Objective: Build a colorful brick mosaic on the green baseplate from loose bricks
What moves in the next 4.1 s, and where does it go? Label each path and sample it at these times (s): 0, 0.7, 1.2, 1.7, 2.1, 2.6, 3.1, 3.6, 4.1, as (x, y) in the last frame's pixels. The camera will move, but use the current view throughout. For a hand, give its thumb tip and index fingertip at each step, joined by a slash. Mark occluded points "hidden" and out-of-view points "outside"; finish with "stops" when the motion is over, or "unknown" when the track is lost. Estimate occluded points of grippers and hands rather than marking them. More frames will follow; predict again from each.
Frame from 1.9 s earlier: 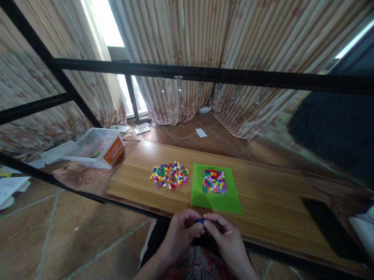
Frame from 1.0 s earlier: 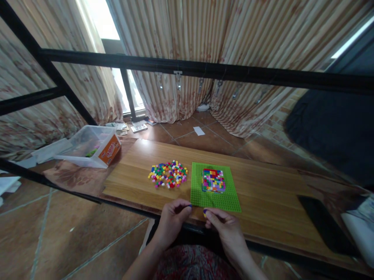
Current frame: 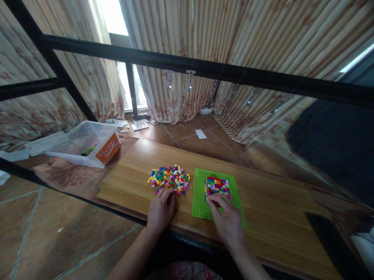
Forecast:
purple brick: (207, 198) (210, 189) hidden hidden hidden hidden hidden hidden hidden
yellow brick: hidden (198, 193) (190, 190) (195, 193) (212, 189) (208, 191) (212, 188) (211, 188) hidden
left hand: (174, 196)/(176, 193) (174, 196)/(177, 193) (173, 196)/(177, 193) (173, 196)/(176, 193) (174, 196)/(176, 193) (174, 196)/(176, 193) (171, 196)/(175, 190) (176, 198)/(178, 195) (205, 193)/(209, 192)
right hand: (210, 201)/(206, 200) (213, 193)/(208, 192) (192, 191)/(189, 192) (197, 196)/(192, 196) (214, 191)/(209, 192) (212, 194)/(207, 197) (214, 188)/(214, 190) (212, 189)/(212, 192) (235, 200)/(232, 203)

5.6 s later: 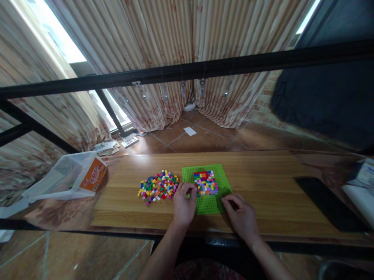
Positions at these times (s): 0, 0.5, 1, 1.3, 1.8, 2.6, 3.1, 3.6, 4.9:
left hand: (195, 188)/(197, 191) (197, 191)/(197, 188) (197, 190)/(197, 188) (192, 187)/(194, 186) (195, 186)/(195, 185) (195, 185)/(196, 187) (166, 206)/(170, 205) (169, 198)/(173, 198) (196, 189)/(201, 189)

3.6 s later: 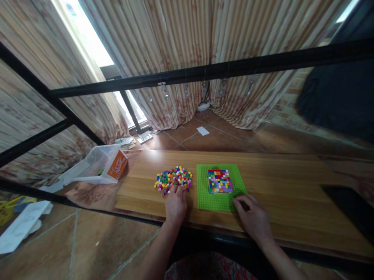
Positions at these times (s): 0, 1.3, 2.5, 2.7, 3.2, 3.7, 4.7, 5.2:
left hand: (183, 191)/(186, 192) (210, 185)/(215, 186) (214, 181)/(219, 179) (212, 182)/(215, 177) (213, 184)/(211, 179) (212, 180)/(212, 180) (186, 193)/(189, 190) (150, 183)/(146, 177)
right hand: (236, 201)/(235, 203) (235, 198)/(234, 203) (236, 199)/(234, 203) (235, 199)/(233, 202) (235, 199)/(234, 203) (235, 200)/(235, 203) (233, 202)/(233, 204) (221, 207)/(221, 208)

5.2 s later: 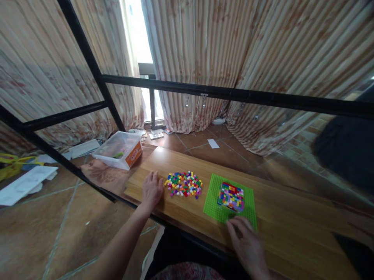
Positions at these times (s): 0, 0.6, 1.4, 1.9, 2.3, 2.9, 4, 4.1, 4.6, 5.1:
light pink brick: hidden (199, 189) (244, 206) (242, 207) (241, 206) (241, 207) hidden hidden hidden hidden
lilac brick: hidden hidden hidden hidden hidden hidden (200, 191) (199, 191) (222, 204) (240, 205)
left hand: (161, 179)/(157, 172) (167, 180)/(168, 173) stops
right hand: (228, 222)/(227, 223) (199, 190)/(197, 193) (246, 208)/(243, 207) (241, 207)/(241, 209) (242, 206)/(241, 209) (243, 209)/(240, 210) (202, 194)/(198, 191) (201, 193)/(197, 192) (224, 207)/(220, 207) (240, 205)/(238, 206)

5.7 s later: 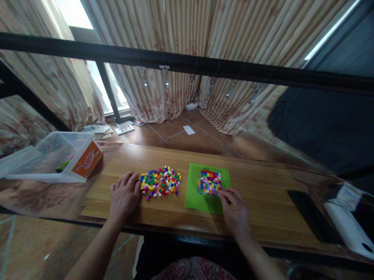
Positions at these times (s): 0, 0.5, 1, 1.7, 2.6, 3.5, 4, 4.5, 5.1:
green brick: hidden hidden (173, 193) (208, 200) (217, 191) hidden hidden hidden hidden
red brick: hidden hidden hidden hidden hidden hidden (173, 190) (176, 199) (208, 193)
right hand: (221, 194)/(217, 194) (213, 202)/(210, 198) (175, 193)/(175, 193) (210, 204)/(207, 201) (218, 191)/(218, 191) (205, 207)/(203, 204) (174, 192)/(170, 193) (175, 199)/(175, 203) (210, 199)/(205, 196)

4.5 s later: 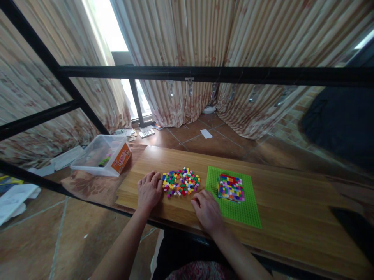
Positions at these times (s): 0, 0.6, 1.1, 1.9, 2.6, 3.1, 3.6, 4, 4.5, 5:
red brick: (195, 199) (229, 197) (235, 195) (236, 195) hidden hidden hidden hidden hidden hidden
magenta brick: hidden hidden hidden hidden hidden hidden (199, 201) (212, 202) (226, 201) (233, 193)
right hand: (195, 199)/(194, 203) (230, 203)/(225, 200) (237, 197)/(234, 195) (239, 197)/(239, 196) (196, 191)/(192, 192) (193, 199)/(192, 203) (199, 204)/(194, 202) (213, 204)/(212, 198) (227, 204)/(223, 203) (235, 195)/(230, 194)

